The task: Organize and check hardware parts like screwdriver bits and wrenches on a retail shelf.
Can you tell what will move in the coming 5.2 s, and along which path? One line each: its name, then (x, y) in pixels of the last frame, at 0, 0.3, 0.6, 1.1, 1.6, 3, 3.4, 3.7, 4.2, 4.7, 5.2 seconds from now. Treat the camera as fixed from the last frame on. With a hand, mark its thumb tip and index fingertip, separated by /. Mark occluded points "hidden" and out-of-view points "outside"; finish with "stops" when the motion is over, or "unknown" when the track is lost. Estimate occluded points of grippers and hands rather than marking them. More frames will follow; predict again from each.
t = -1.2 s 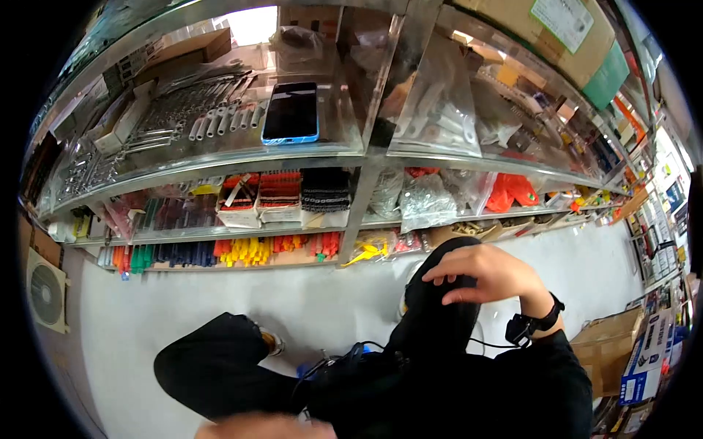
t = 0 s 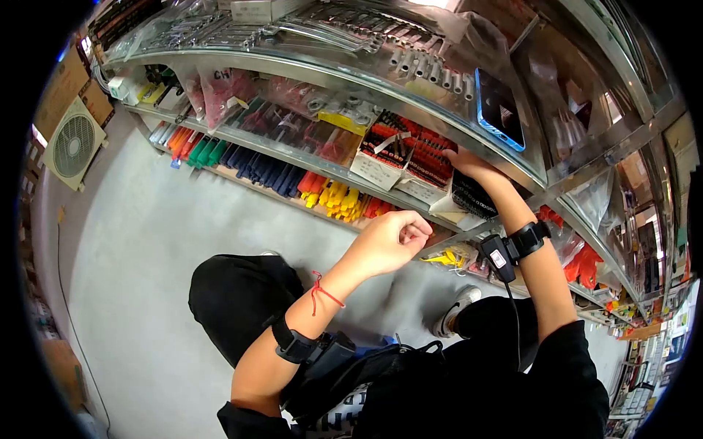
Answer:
screwdriver bit set in orange holder: hidden hidden (431, 176) (446, 246) (461, 245) stops
left hand: (424, 243)/(425, 236) (411, 240)/(412, 230) (410, 217)/(402, 196) (439, 251)/(439, 248) (454, 245)/(450, 249) (468, 252)/(467, 246) (465, 249)/(463, 241) stops
right hand: (439, 151)/(447, 132) (446, 141)/(452, 133) (439, 190)/(442, 180) (462, 253)/(456, 240) (473, 251)/(466, 242) (481, 258)/(480, 266) (478, 257)/(481, 263) (479, 258)/(482, 262) (479, 259)/(483, 266) (480, 259)/(481, 265) (478, 257)/(476, 260)

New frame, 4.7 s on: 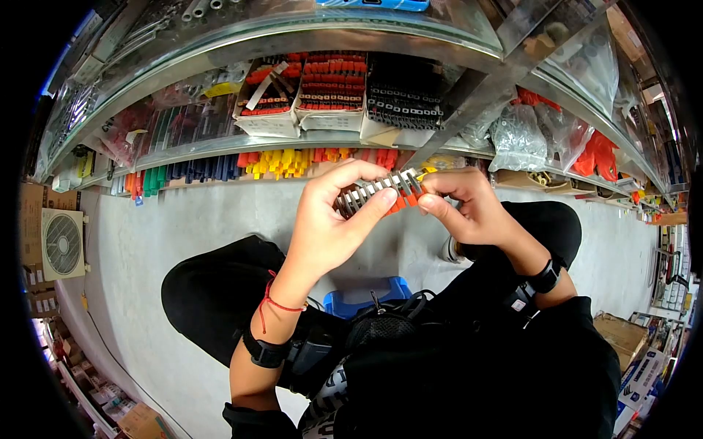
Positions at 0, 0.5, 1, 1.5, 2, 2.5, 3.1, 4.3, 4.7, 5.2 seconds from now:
screwdriver bit set in orange holder: (381, 193) (382, 194) (382, 193) (381, 190) (391, 176) (397, 170) (342, 112) hidden hidden hidden
white paper strip: (263, 89) (263, 89) (263, 89) (263, 89) (263, 89) (263, 89) (263, 89) (267, 88) (270, 85) (274, 80)
right hand: (420, 204)/(429, 208) (419, 198)/(422, 200) (420, 199)/(420, 199) (416, 201)/(434, 202) (423, 182)/(417, 189) (423, 184)/(414, 173) (358, 120)/(361, 93) (283, 71)/(291, 60) (301, 30)/(307, 27) (274, 48)/(294, 58)

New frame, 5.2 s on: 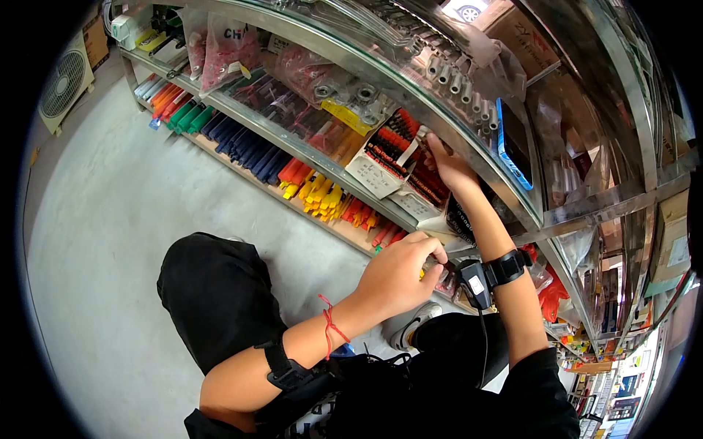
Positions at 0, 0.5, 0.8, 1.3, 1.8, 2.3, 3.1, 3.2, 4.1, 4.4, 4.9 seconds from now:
left hand: (437, 269)/(438, 261) (435, 270)/(436, 262) (435, 271)/(435, 263) (435, 275)/(435, 265) (434, 274)/(435, 265) (435, 274)/(436, 264) (434, 276)/(435, 267) (433, 277)/(434, 268) (437, 279)/(441, 271) stops
right hand: (430, 134)/(426, 147) (410, 136)/(415, 135) (436, 133)/(420, 126) (446, 162)/(455, 152) (430, 135)/(436, 123) (430, 136)/(438, 124) (453, 162)/(459, 156) (453, 162)/(459, 157) (423, 133)/(434, 128) stops

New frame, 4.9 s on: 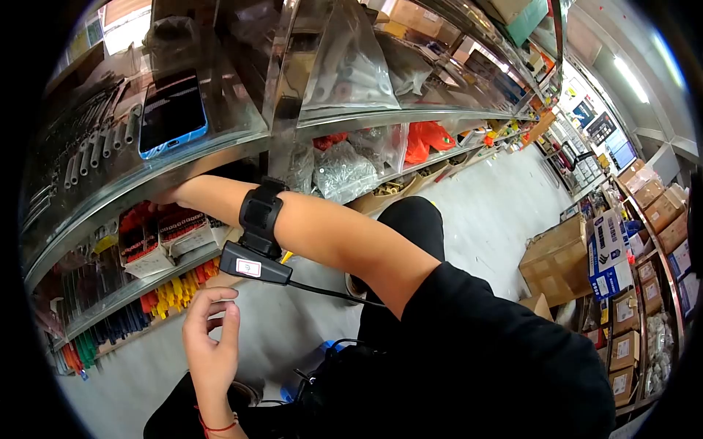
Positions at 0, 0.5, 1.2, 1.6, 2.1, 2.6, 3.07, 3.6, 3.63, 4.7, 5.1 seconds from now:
screwdriver bit set in black holder: hidden hidden hidden hidden hidden (209, 206) (218, 208) (242, 266) (244, 268) (238, 258) (237, 251)
left hand: (233, 306)/(232, 297) (233, 308)/(229, 296) (235, 312)/(230, 302) (235, 311)/(230, 300) (236, 310)/(230, 298) (231, 309)/(229, 299) (231, 298)/(226, 287) (243, 273)/(237, 263) (243, 273)/(239, 265) (229, 261)/(226, 245) (236, 269)/(232, 259)
right hand: (143, 190)/(148, 176) (162, 179)/(168, 167) (174, 167)/(182, 158) (175, 165)/(184, 156) (170, 169)/(180, 161) (198, 204)/(193, 182) (236, 221)/(225, 198) (257, 262)/(248, 249) (257, 260)/(251, 247) (272, 254)/(283, 251) (273, 251)/(285, 249)

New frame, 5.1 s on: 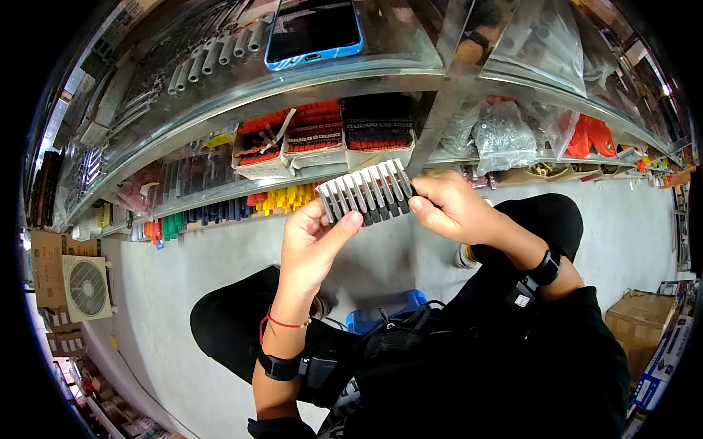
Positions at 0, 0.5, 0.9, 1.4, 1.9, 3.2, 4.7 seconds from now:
screwdriver bit set in black holder: (367, 193) (369, 196) (359, 189) (368, 193) (374, 200) (383, 202) (399, 198)
left hand: (359, 214)/(358, 199) (359, 217)/(357, 202) (351, 213)/(349, 197) (362, 218)/(362, 204) (366, 229)/(363, 207) (378, 232)/(374, 212) (382, 235)/(374, 223)
right hand: (408, 208)/(422, 208) (411, 210)/(428, 212) (398, 206)/(396, 211) (404, 197)/(388, 192) (408, 209)/(390, 197) (406, 209)/(420, 234) (401, 213)/(390, 217)

